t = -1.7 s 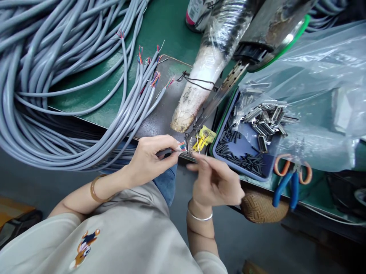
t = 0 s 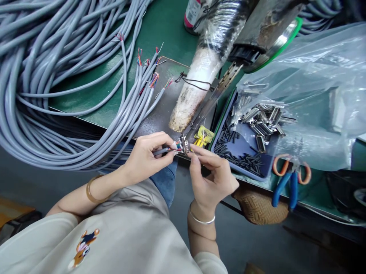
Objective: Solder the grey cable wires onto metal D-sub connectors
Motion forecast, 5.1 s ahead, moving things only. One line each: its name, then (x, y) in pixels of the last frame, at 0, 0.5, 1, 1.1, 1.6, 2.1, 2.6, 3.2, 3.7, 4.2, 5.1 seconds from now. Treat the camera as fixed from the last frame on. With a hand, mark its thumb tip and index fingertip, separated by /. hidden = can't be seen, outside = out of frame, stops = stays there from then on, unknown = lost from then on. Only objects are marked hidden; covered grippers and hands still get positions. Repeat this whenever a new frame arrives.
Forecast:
grey multi-core cable: (161, 151) (158, 156) (155, 161) (156, 159) (160, 163) (159, 168) (157, 168) (159, 170) (157, 155) (159, 151) (163, 145)
metal D-sub connector: (185, 145) (186, 189) (177, 162) (178, 157) (179, 151) (181, 158) (180, 162) (186, 160) (179, 148) (181, 142) (186, 138)
thin silver solder wire: (203, 138) (237, 126) (238, 127) (240, 124) (205, 147) (202, 145) hidden hidden (203, 138) (203, 132) (203, 130)
left hand: (173, 151)/(175, 152) (177, 192)/(176, 203) (177, 172)/(172, 167) (176, 168)/(174, 165) (175, 164)/(176, 164) (175, 170)/(177, 171) (171, 173)/(169, 175) (174, 170)/(176, 174) (176, 161)/(167, 159) (176, 152)/(170, 152) (180, 146)/(171, 147)
right hand: (191, 155)/(193, 156) (246, 154)/(244, 157) (245, 146)/(244, 149) (247, 157)/(247, 157) (195, 164)/(192, 166) (185, 166)/(183, 170) (185, 161)/(178, 153) (192, 162)/(185, 152) (211, 169)/(219, 165) (188, 154)/(190, 159) (191, 151)/(196, 156)

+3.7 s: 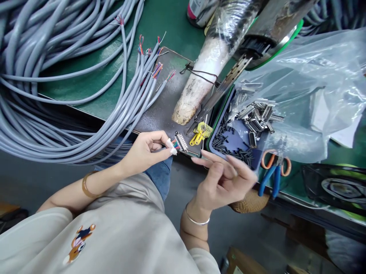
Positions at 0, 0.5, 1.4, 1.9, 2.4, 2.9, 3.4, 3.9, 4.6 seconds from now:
grey multi-core cable: (158, 148) (161, 144) (165, 137) (166, 136) (165, 137) (165, 136) (165, 138) (163, 141) (164, 138)
metal D-sub connector: (181, 141) (183, 136) (188, 132) (190, 130) (189, 130) (189, 130) (188, 131) (186, 134) (185, 133)
left hand: (178, 153)/(169, 152) (178, 145)/(172, 145) (182, 139)/(174, 140) (182, 137)/(176, 138) (180, 137)/(174, 138) (183, 137)/(175, 139) (179, 139)/(175, 140) (179, 141)/(177, 141) (182, 138)/(176, 139)
right hand: (212, 162)/(220, 158) (189, 147)/(191, 152) (192, 144)/(197, 149) (193, 140)/(196, 144) (189, 139)/(191, 143) (190, 140)/(191, 142) (187, 139)/(189, 142) (186, 144)/(189, 147) (186, 145)/(188, 146)

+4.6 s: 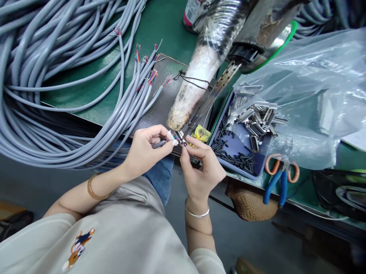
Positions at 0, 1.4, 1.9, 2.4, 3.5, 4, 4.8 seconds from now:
grey multi-core cable: (160, 143) (159, 163) (155, 168) hidden hidden hidden hidden
metal D-sub connector: (181, 138) (187, 160) (180, 169) (143, 166) hidden hidden hidden
grey multi-core cable: hidden hidden hidden (133, 115) (157, 162) stops
thin silver solder wire: hidden (204, 138) (199, 141) hidden (199, 143) (198, 143) (194, 147)
left hand: (177, 144)/(171, 144) (171, 167)/(173, 155) (166, 175)/(168, 172) (142, 121)/(142, 116) (172, 163)/(174, 162) (173, 166)/(173, 166) (170, 161)/(171, 163)
right hand: (182, 150)/(183, 151) (183, 164)/(186, 170) (197, 173)/(199, 175) unknown

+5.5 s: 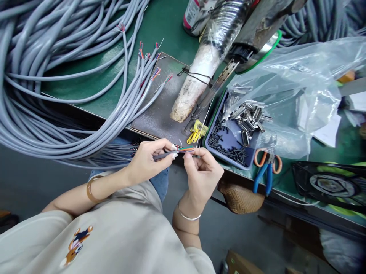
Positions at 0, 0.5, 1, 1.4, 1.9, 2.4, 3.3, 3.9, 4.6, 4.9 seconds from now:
grey multi-core cable: (161, 156) (157, 160) (158, 161) (159, 154) (160, 155) (160, 156) (161, 154) (156, 151) (158, 155) (153, 150)
thin silver solder wire: (201, 132) (202, 131) (202, 132) (200, 133) (200, 132) (202, 132) (199, 133) (199, 135) (199, 137) (231, 152)
left hand: (176, 157)/(175, 154) (173, 151)/(168, 152) (177, 154)/(170, 153) (174, 152)/(170, 153) (172, 153)/(171, 154) (171, 154)/(170, 156) (179, 156)/(171, 151) (176, 150)/(166, 148) (179, 166)/(170, 160) (174, 159)/(163, 156)
right hand: (185, 152)/(182, 154) (195, 153)/(190, 151) (185, 153)/(184, 151) (182, 153)/(179, 156) (185, 150)/(182, 151) (188, 154)/(188, 146) (182, 155)/(181, 152) (188, 154)/(184, 153) (175, 157)/(173, 161) (226, 182)/(227, 177)

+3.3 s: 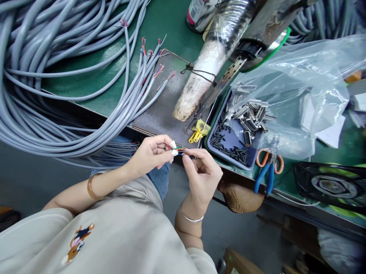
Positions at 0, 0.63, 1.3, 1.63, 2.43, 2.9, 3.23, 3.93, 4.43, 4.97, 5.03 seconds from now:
grey multi-core cable: (162, 153) (158, 150) (160, 155) (155, 149) (148, 145) (165, 153) (160, 151) (162, 145) (165, 139) (167, 137) (167, 136)
metal D-sub connector: hidden hidden hidden hidden hidden (193, 151) (186, 149) (186, 147) (193, 141) (192, 135) (192, 135)
thin silver solder wire: (202, 132) (202, 134) (202, 136) (235, 152) (219, 136) (211, 128) (210, 129) (207, 126) hidden hidden hidden
left hand: (181, 155)/(173, 150) (179, 149)/(168, 147) (181, 166)/(172, 160) (176, 159)/(165, 155) (167, 142)/(156, 141) (186, 159)/(180, 157) (181, 155)/(176, 154) (184, 152)/(175, 150) (185, 142)/(175, 141) (188, 137)/(177, 136) (187, 137)/(177, 136)
right hand: (184, 154)/(183, 151) (191, 153)/(186, 152) (177, 156)/(174, 160) (229, 182)/(230, 177) (244, 132)/(247, 136) (199, 154)/(202, 162) (190, 154)/(193, 161) (196, 154)/(201, 156) (196, 148)/(199, 152) (191, 144)/(194, 147) (190, 143)/(194, 146)

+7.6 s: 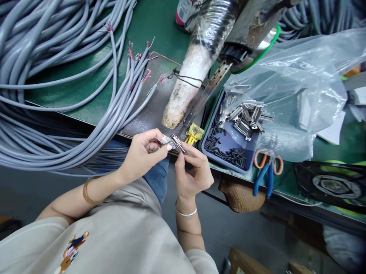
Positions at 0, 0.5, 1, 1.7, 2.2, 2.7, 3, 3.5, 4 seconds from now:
grey multi-core cable: (155, 145) (156, 144) (157, 147) (157, 144) (155, 147) (152, 157) (154, 162) (151, 159) (151, 160)
metal D-sub connector: (178, 144) (180, 139) (180, 142) (180, 137) (177, 140) (180, 160) (175, 155) (174, 152) (178, 158)
thin silver solder wire: (198, 137) (196, 136) (194, 135) (194, 136) (194, 136) (210, 146) (191, 140) (191, 141) (194, 142)
left hand: (178, 150)/(165, 147) (172, 142)/(169, 145) (174, 147)/(167, 146) (171, 140)/(170, 144) (171, 146)/(166, 144) (176, 166)/(168, 157) (176, 170)/(168, 161) (172, 164)/(166, 156) (171, 166)/(161, 158)
right hand: (177, 154)/(179, 158) (178, 147)/(180, 153) (179, 150)/(180, 155) (177, 144)/(179, 148) (176, 149)/(179, 155) (209, 199)/(200, 183) (176, 157)/(173, 159) (171, 163)/(168, 160) (178, 167)/(174, 163)

